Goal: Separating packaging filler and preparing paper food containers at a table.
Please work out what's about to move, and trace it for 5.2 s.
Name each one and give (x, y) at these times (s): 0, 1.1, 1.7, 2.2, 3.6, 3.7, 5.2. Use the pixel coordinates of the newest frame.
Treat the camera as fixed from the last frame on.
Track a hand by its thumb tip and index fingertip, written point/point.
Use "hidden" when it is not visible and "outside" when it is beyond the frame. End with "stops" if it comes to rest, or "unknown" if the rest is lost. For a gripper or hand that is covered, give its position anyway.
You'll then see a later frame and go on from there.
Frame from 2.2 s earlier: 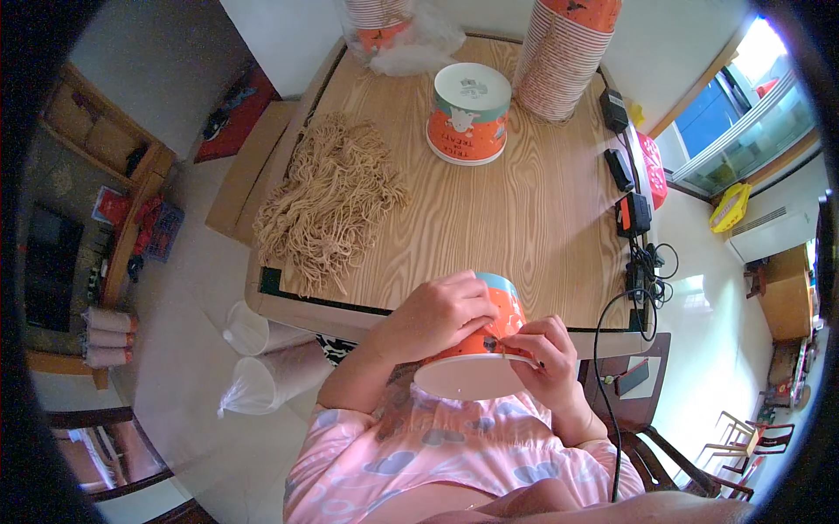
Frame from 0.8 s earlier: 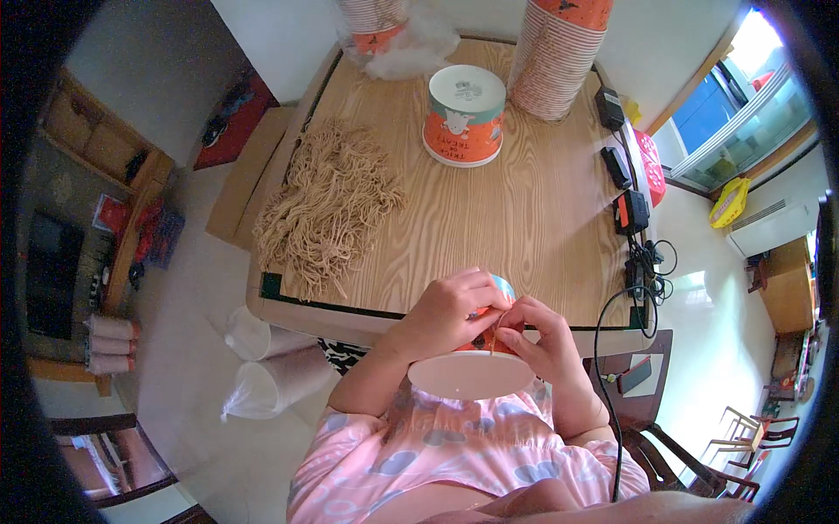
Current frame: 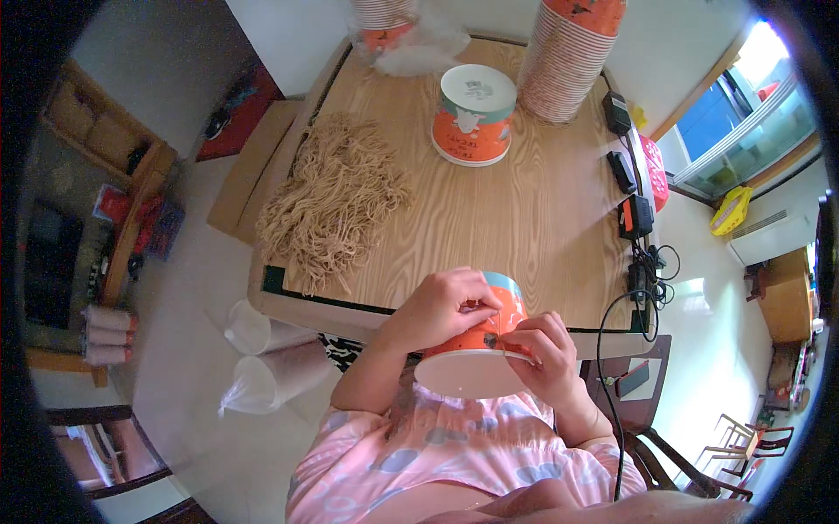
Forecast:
orange and teal paper bucket with white inside: (476, 343) (479, 345) (484, 344) (486, 346) (490, 333) stops
single beige twine string: (503, 350) (505, 348) (506, 327) (504, 327) (508, 323) (509, 323) (505, 297)
left hand: (492, 315)/(491, 305) (494, 327)/(496, 318) (505, 307)/(504, 302) (498, 307)/(497, 304) (484, 325)/(483, 314) (483, 328)/(484, 316) (486, 299)/(483, 294)
right hand: (506, 356)/(508, 338) (509, 355)/(514, 344) (515, 322)/(514, 320) (508, 335)/(514, 329) (518, 340)/(522, 321) (521, 334)/(527, 315) (515, 312)/(527, 299)

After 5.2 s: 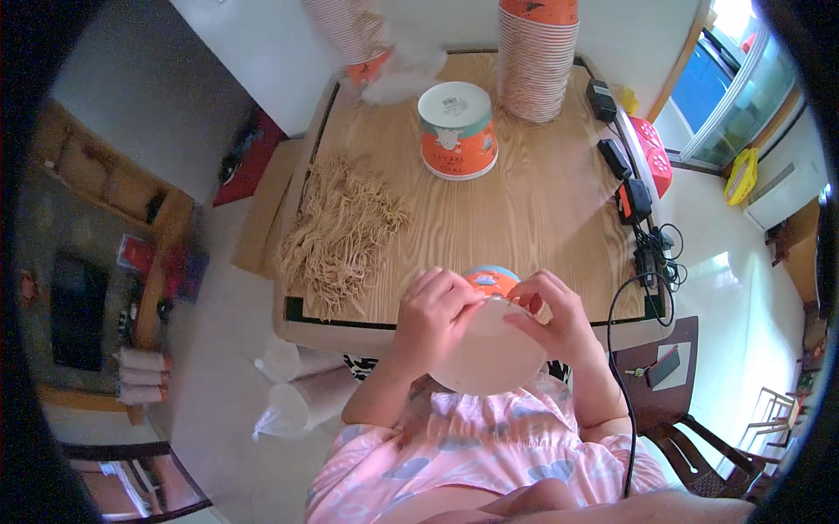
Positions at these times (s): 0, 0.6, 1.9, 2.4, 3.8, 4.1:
orange and teal paper bucket with white inside: (489, 333) (490, 284) (478, 295) (485, 296) (502, 347) (501, 347)
single beige twine string: (498, 299) (497, 298) (520, 331) (510, 336) (516, 368) (515, 367)
left hand: (481, 303)/(475, 298) (437, 288)/(431, 286) (502, 400)/(513, 389) (454, 259)/(451, 249) (475, 305)/(470, 301) (476, 306)/(470, 301)
right hand: (511, 312)/(520, 299) (538, 305)/(541, 294) (522, 265)/(506, 283) (508, 279)/(495, 293) (505, 319)/(504, 316) (504, 319)/(502, 315)

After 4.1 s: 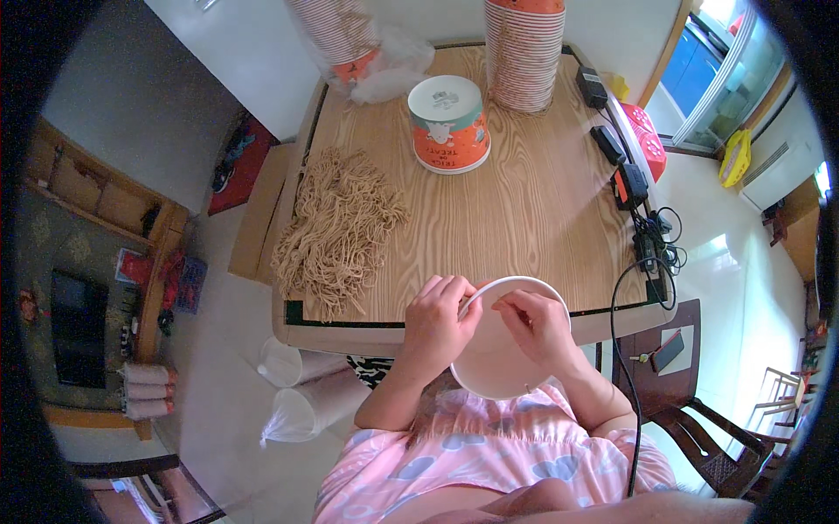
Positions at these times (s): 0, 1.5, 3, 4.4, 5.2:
orange and teal paper bucket with white inside: (503, 339) (504, 339) (508, 354) stops
single beige twine string: (519, 359) (530, 365) (489, 363) (498, 368) (501, 366)
left hand: (476, 299)/(470, 295) (472, 291)/(475, 284) (494, 264)/(494, 258) (504, 285)/(497, 284) (488, 268)/(474, 287)
right hand: (505, 311)/(502, 307) (493, 299)/(491, 294) (495, 285)/(494, 287) (509, 261)/(521, 274) (511, 272)/(512, 274)

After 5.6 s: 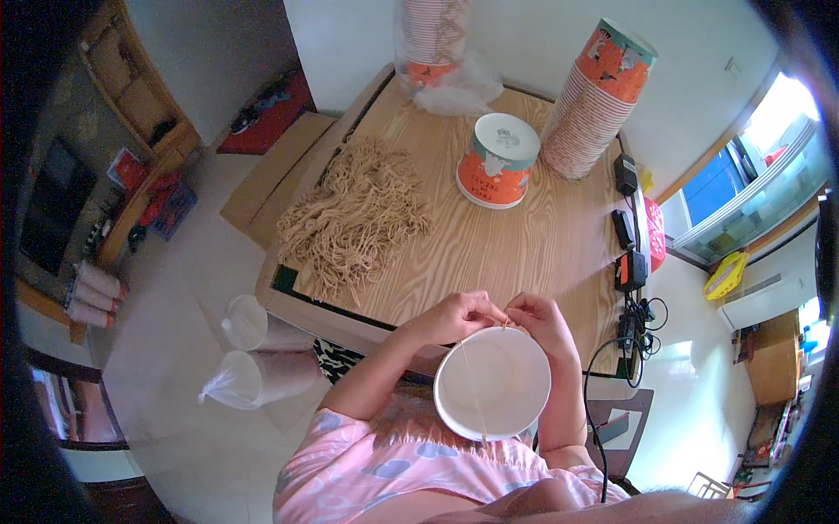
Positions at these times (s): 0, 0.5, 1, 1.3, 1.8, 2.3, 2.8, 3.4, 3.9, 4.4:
left hand: (494, 324)/(504, 321) (499, 328)/(500, 326) (504, 319)/(503, 318) (502, 319)/(501, 318) (502, 324)/(502, 320) (503, 307)/(499, 312) stops

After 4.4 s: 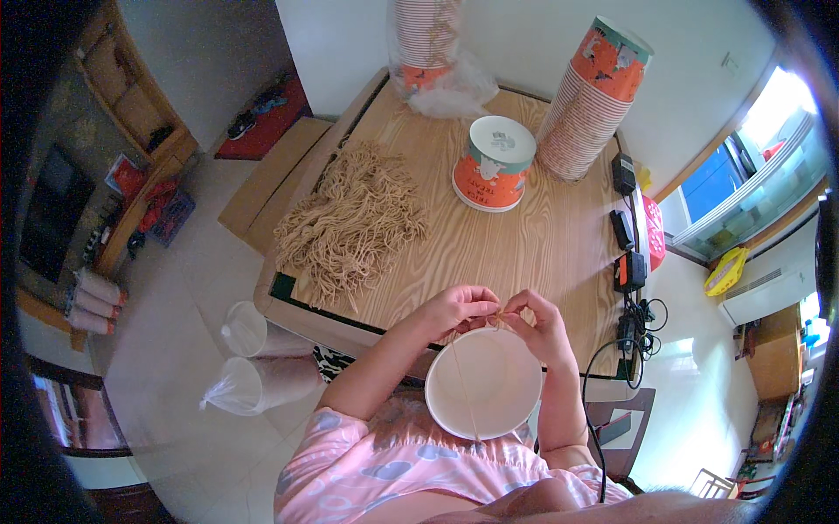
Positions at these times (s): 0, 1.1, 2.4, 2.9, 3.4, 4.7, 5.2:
left hand: (495, 308)/(499, 309) (491, 328)/(492, 322) (485, 322)/(483, 319) (489, 333)/(495, 319) (486, 332)/(491, 317) (491, 331)/(487, 327) (488, 332)/(487, 328)
right hand: (504, 316)/(509, 314) (495, 337)/(499, 330) (492, 334)/(496, 333) (495, 331)/(495, 328) (495, 335)/(495, 333) stops

